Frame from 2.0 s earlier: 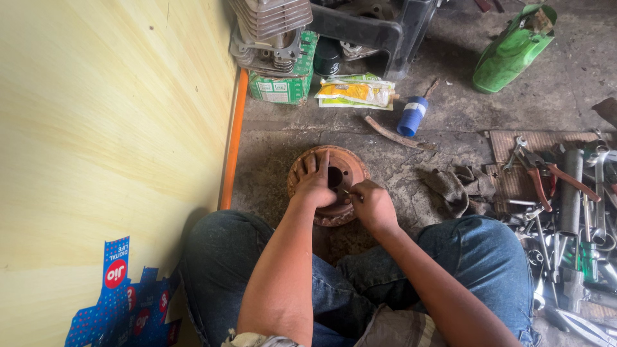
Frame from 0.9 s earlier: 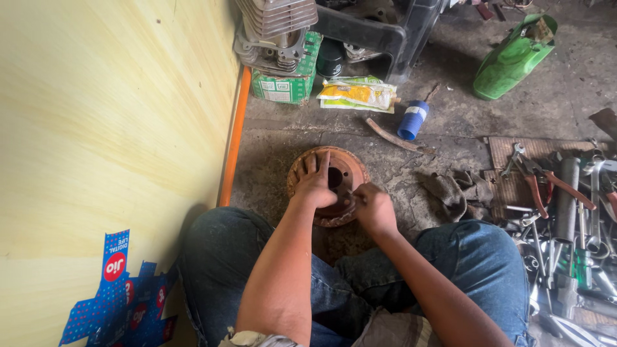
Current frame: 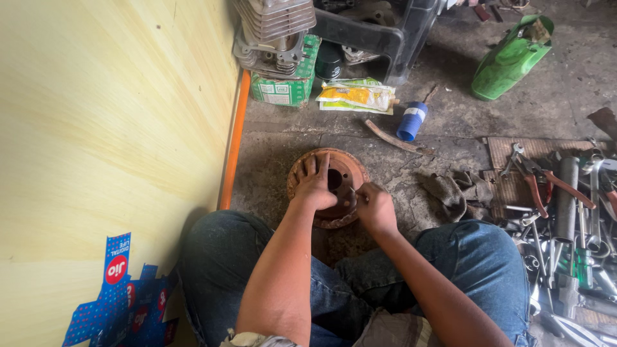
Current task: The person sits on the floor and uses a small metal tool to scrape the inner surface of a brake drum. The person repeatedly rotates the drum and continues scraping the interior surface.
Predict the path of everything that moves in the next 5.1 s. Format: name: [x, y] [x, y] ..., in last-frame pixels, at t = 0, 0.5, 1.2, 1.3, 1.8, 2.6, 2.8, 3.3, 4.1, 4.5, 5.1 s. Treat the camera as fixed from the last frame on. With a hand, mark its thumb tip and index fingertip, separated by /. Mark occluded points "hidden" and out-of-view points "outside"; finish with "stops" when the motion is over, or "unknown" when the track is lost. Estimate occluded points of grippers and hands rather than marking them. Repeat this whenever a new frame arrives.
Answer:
small green-handled screwdriver: [357, 193] [356, 193] [355, 201] [357, 194] [357, 192] [352, 192] [347, 199] [336, 189] [422, 122] [366, 193] [349, 185]
left hand: [324, 203]/[324, 152] [325, 203]/[325, 151] [324, 202]/[325, 151] [323, 202]/[325, 152] [325, 203]/[324, 151] [325, 202]/[324, 152] [331, 201]/[325, 150] [347, 209]/[324, 152] stops
right hand: [359, 197]/[357, 195] [361, 199]/[358, 197] [360, 202]/[357, 198] [361, 200]/[359, 196] [360, 197]/[358, 194] [356, 197]/[353, 195] [354, 199]/[352, 197] [354, 191]/[347, 187] [419, 130]/[417, 128] [368, 194]/[371, 189] [358, 182]/[358, 181]

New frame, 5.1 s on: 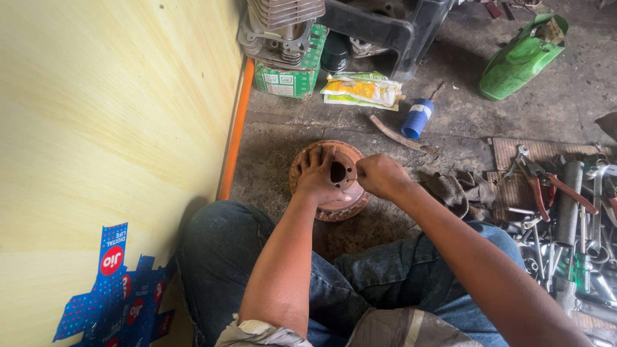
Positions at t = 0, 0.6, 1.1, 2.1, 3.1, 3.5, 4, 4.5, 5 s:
small green-handled screwdriver: [354, 179] [353, 179] [342, 177] [357, 167] [359, 174] [358, 181] [357, 177] stops
left hand: [347, 203]/[332, 145] [347, 201]/[331, 144] [348, 200]/[332, 144] [349, 198]/[333, 140] [343, 198]/[331, 143] [337, 191]/[330, 141] [342, 195]/[332, 141] [334, 193]/[331, 142] [331, 191]/[332, 142]
right hand: [363, 176]/[362, 175] [361, 175]/[360, 175] [349, 175]/[355, 169] [360, 158]/[360, 157] [365, 180]/[355, 167] [365, 188]/[359, 168] [362, 174]/[370, 177] stops

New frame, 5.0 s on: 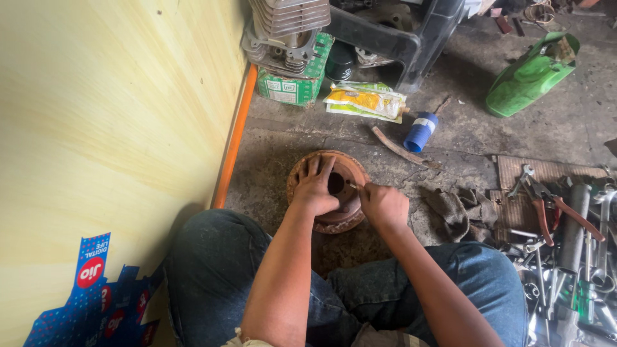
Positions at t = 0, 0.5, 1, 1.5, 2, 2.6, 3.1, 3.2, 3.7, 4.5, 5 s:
small green-handled screwdriver: [357, 187] [355, 191] [351, 193] [352, 191] [354, 196] [353, 193] [356, 195] [348, 204] [358, 191] [356, 191] [349, 200]
right hand: [358, 188]/[368, 196] [358, 190]/[367, 200] [353, 192]/[362, 199] [351, 194]/[360, 201] [354, 194]/[362, 200] [353, 194]/[364, 201] [356, 197]/[365, 207] [353, 202]/[362, 209] [363, 197]/[366, 205] [358, 194]/[365, 202] [356, 200]/[357, 206]

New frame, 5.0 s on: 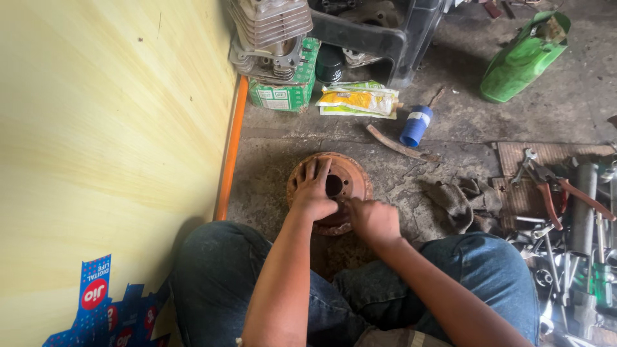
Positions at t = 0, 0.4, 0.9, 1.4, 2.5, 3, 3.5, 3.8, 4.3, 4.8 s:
small green-handled screwdriver: [346, 201] [348, 194] [349, 195] [345, 193] [349, 194] [352, 185] [354, 195] stops
left hand: [327, 208]/[327, 158] [327, 209]/[325, 158] [340, 212]/[326, 157] [329, 207]/[325, 156] [342, 212]/[326, 158] [336, 209]/[327, 155] [345, 213]/[326, 156] stops
right hand: [353, 201]/[355, 206] [350, 199]/[355, 202] [350, 198]/[361, 203] [348, 197]/[356, 201] [359, 200]/[361, 202] [357, 192]/[357, 181] [355, 194]/[357, 191] [352, 188]/[354, 189] [355, 177]/[368, 191] [354, 182]/[373, 191]

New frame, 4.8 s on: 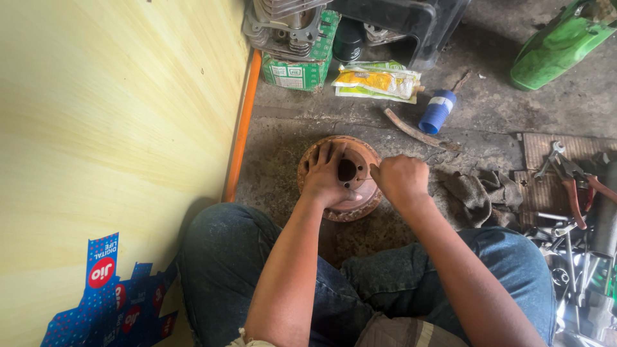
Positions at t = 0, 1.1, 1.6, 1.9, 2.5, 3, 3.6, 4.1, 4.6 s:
rusty round brake drum: [341, 178] [341, 180] [339, 180] [338, 179] [343, 187] [334, 201] [342, 178] [347, 175] [348, 172]
small green-handled screwdriver: [367, 178] [353, 156] [348, 149] [361, 169] [418, 198] [392, 196] [390, 189] [393, 180] [377, 171]
left hand: [357, 201]/[342, 142] [353, 199]/[340, 143] [354, 203]/[341, 144] [355, 201]/[342, 143] [352, 206]/[345, 179] [341, 208]/[333, 200] [359, 185]/[354, 168] [355, 191]/[368, 145] [357, 185]/[368, 142]
right hand: [370, 169]/[389, 179] [349, 150]/[366, 157] [345, 139]/[353, 141] [366, 172]/[371, 171] [411, 200]/[413, 191] [393, 202]/[395, 192] [390, 188]/[391, 188] [393, 184]/[388, 170] [382, 177]/[382, 169]

